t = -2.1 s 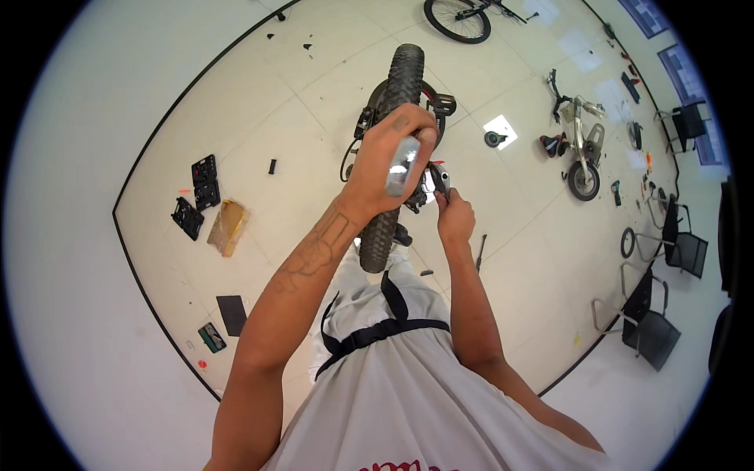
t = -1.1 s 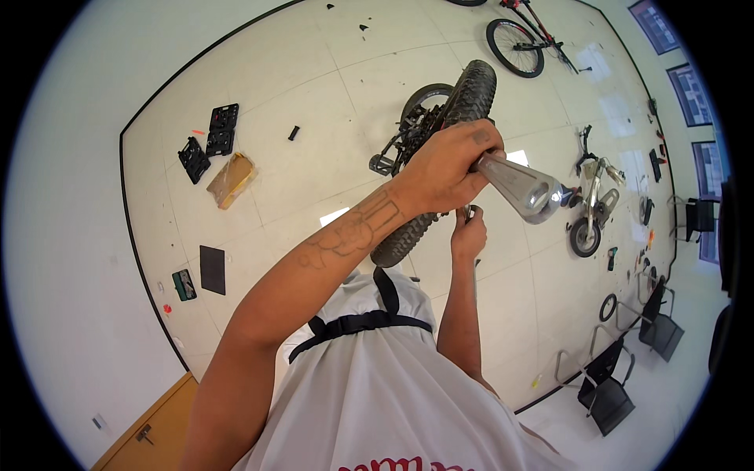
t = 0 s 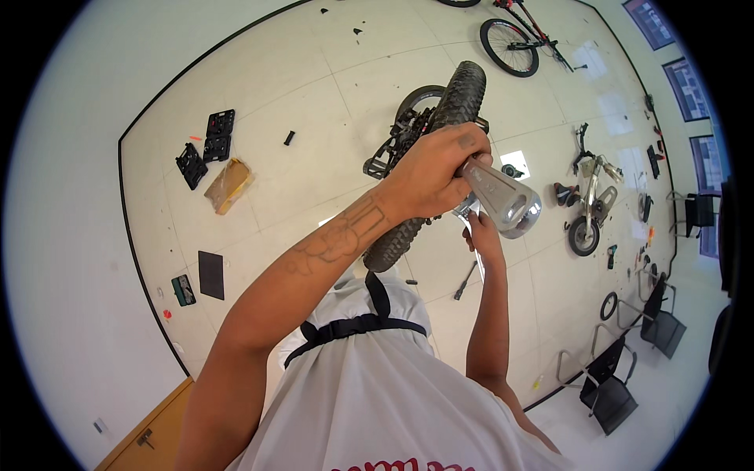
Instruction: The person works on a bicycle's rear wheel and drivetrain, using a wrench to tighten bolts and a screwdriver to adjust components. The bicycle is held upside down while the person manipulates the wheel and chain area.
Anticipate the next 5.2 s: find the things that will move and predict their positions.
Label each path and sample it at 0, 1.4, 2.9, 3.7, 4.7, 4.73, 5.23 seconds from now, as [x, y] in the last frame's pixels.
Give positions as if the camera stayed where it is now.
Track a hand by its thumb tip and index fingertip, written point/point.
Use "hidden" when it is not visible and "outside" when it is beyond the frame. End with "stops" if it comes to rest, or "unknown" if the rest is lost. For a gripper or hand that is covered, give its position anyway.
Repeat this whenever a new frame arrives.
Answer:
black and red bicycle: [426, 124] [412, 117] [406, 119] [400, 118] [401, 120] [401, 119] [408, 110]
silver adjustable wrench: [492, 191] [484, 180] [486, 178] [485, 175] [490, 178] [490, 178] [468, 172]
silver adjustable wrench: [477, 233] [489, 236] [476, 241] [468, 242] [453, 226] [452, 226] [445, 219]
left hand: [472, 171]/[479, 157] [469, 150]/[468, 148] [472, 151]/[469, 148] [467, 147]/[467, 145] [471, 149]/[470, 145] [471, 149]/[471, 144] [448, 154]/[458, 138]
right hand: [469, 208]/[465, 228] [468, 200]/[473, 214] [457, 206]/[464, 212] [447, 206]/[458, 207] [439, 211]/[454, 211] [438, 211]/[453, 211] [440, 207]/[442, 208]

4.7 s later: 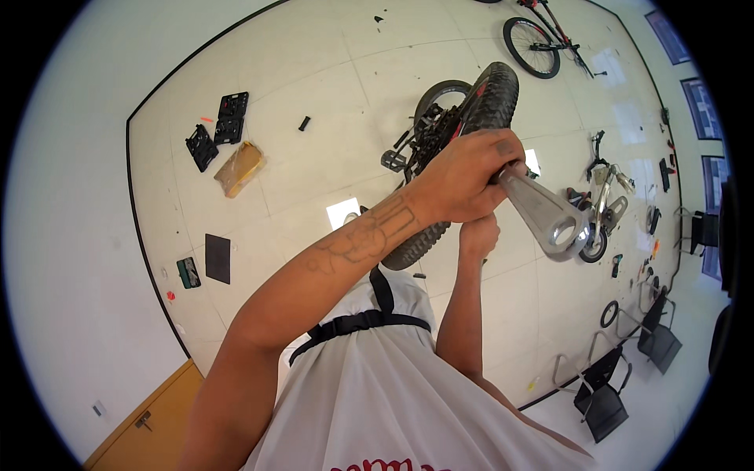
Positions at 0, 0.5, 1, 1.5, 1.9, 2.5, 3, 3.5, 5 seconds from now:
black and red bicycle: [448, 130] [455, 121] [453, 119] [455, 124] [453, 125] [475, 128] [493, 129] [484, 191] [497, 190]
silver adjustable wrench: [531, 203] [510, 193] [505, 192] [523, 200] [522, 191] [495, 176] [488, 162] [448, 152] [430, 157]
silver adjustable wrench: [473, 231] [466, 222] [472, 221] [483, 224] [484, 226] [510, 249] [534, 152] [535, 166] [526, 220]
left hand: [516, 170]/[516, 166] [491, 171]/[504, 158] [485, 171]/[502, 156] [500, 178]/[512, 163] [500, 178]/[511, 161] [522, 164]/[519, 172] [528, 169]/[524, 178] [506, 150]/[504, 161] [502, 153]/[495, 161]
right hand: [461, 215]/[475, 216] [462, 211]/[464, 211] [469, 207]/[472, 210] [478, 207]/[479, 219] [479, 208]/[480, 224] [483, 201]/[493, 212] [501, 190]/[497, 173] [500, 194]/[506, 179] [492, 204]/[509, 210]

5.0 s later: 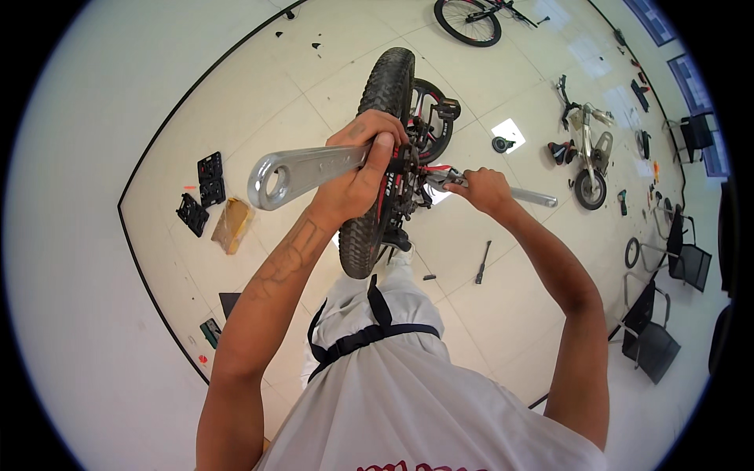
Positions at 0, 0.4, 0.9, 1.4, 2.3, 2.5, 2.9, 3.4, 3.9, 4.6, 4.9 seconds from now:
black and red bicycle: [403, 171] [401, 175] [398, 177] [392, 176] [397, 177] [400, 179] [407, 181] [416, 182] [401, 169] [415, 174] [427, 176]
silver adjustable wrench: [324, 167] [330, 159] [328, 153] [337, 151] [333, 148] [336, 152] [326, 152] [280, 156] [308, 161] [330, 159] [321, 167]
silver adjustable wrench: [492, 188] [491, 189] [491, 177] [492, 180] [490, 179] [492, 178] [494, 180] [490, 183] [443, 195] [425, 189] [433, 188]
left hand: [389, 135]/[394, 144] [393, 133]/[396, 143] [390, 133]/[395, 143] [392, 131]/[395, 141] [392, 131]/[397, 141] [396, 134]/[399, 143] [390, 132]/[396, 144] [355, 131]/[364, 139] [368, 134]/[372, 143] [379, 133]/[381, 141] [380, 134]/[382, 143]
right hand: [451, 185]/[473, 185] [456, 184]/[465, 179] [453, 175]/[465, 171] [456, 177]/[468, 173] [457, 175]/[467, 177] [454, 171]/[471, 175] [452, 174]/[473, 178] [445, 181]/[469, 183] [420, 182]/[425, 178] [417, 164]/[419, 162] [418, 170]/[423, 163]

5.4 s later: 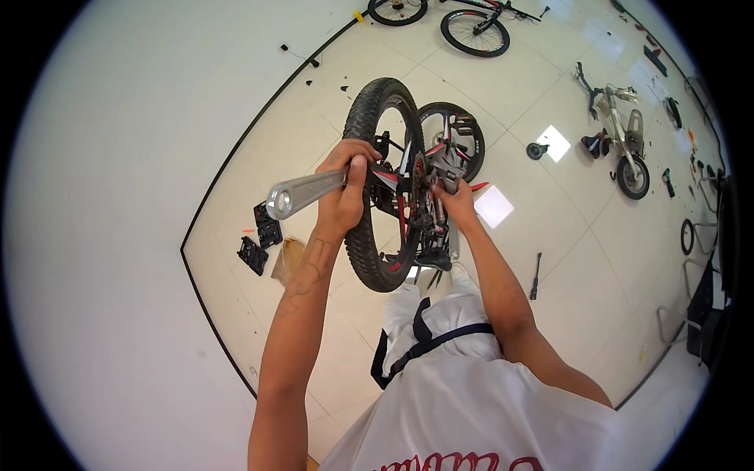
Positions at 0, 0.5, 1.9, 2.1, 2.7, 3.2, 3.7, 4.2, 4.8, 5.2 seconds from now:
black and red bicycle: [415, 186] [407, 187] [398, 188] [397, 187] [393, 192] [387, 195] stops
silver adjustable wrench: [316, 188] [316, 190] [329, 188] [336, 191] [339, 181] [343, 176] [340, 171] [342, 180] [348, 173] [346, 173]
silver adjustable wrench: [452, 205] [455, 205] [456, 202] [474, 214] [506, 207] [505, 199] [498, 183] [495, 190] [500, 180] [497, 181]
right hand: [437, 181]/[437, 181] [438, 187]/[444, 180] [441, 178]/[443, 179] [456, 179]/[458, 187] [465, 199]/[485, 200] [464, 193]/[482, 196] [451, 189]/[477, 185] stops

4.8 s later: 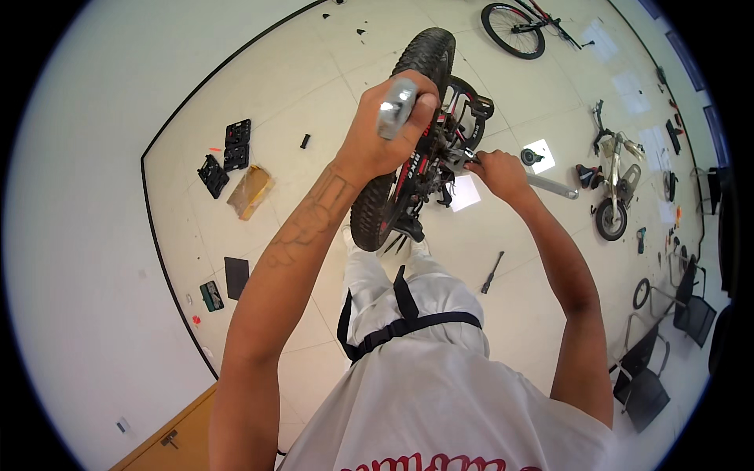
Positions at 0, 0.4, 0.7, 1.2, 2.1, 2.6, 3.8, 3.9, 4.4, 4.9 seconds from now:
black and red bicycle: [429, 153] [432, 152] [434, 151] [431, 146] [432, 142] [434, 138] [428, 124] [425, 123] [427, 145] [435, 154]
silver adjustable wrench: [397, 107] [394, 106] [393, 108] [381, 111] [365, 115] [360, 109] [364, 102] [355, 95] [271, 108] [299, 124]
silver adjustable wrench: [514, 174] [511, 174] [512, 174] [507, 168] [508, 169] [504, 169] [503, 175] [501, 172] [507, 176] [542, 193]
left hand: [432, 99]/[434, 108] [433, 98]/[436, 108] [435, 99]/[438, 110] [430, 97]/[429, 107] [430, 99]/[429, 109] [431, 93]/[432, 105] [426, 86]/[434, 98] [420, 82]/[430, 95] [304, 110]/[300, 89] [296, 125]/[315, 129]
right hand: [467, 168]/[486, 169] [465, 165]/[485, 169] [470, 165]/[485, 168] [472, 164]/[484, 165] [471, 164]/[484, 164] [468, 169]/[482, 166] [478, 174]/[484, 172] [478, 173]/[483, 171] [480, 176]/[490, 172] [499, 187]/[500, 181]

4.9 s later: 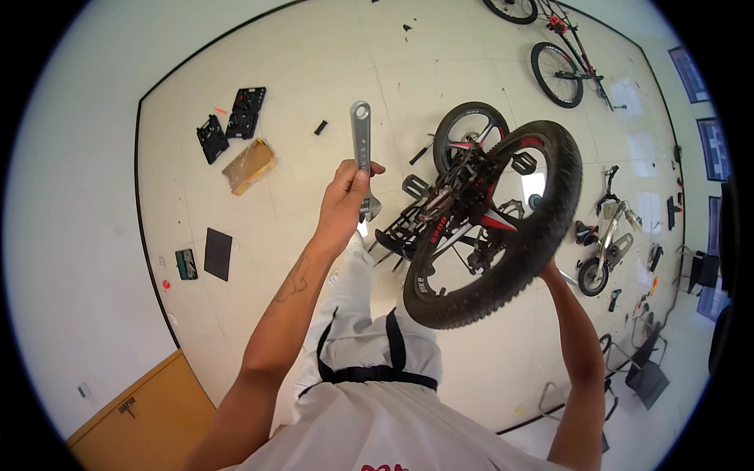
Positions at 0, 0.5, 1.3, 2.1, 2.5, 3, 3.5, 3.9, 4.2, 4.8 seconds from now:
silver adjustable wrench: [363, 162] [378, 188] [412, 222] [403, 218] [414, 219] [425, 221] [417, 221] stops
silver adjustable wrench: [556, 271] [559, 272] [564, 275] [545, 265] [536, 260] stops
left hand: [363, 168]/[378, 172] [393, 189]/[394, 186] [417, 206]/[424, 208] [419, 206]/[413, 218] [435, 206]/[423, 225] [437, 208]/[430, 231] [436, 208]/[432, 219] [429, 206]/[430, 217] stops
right hand: [520, 254]/[522, 246] [524, 264]/[527, 259] [519, 243]/[522, 240] [519, 256]/[522, 254] [524, 268]/[527, 265] [524, 270]/[529, 271] [523, 267]/[526, 267] stops

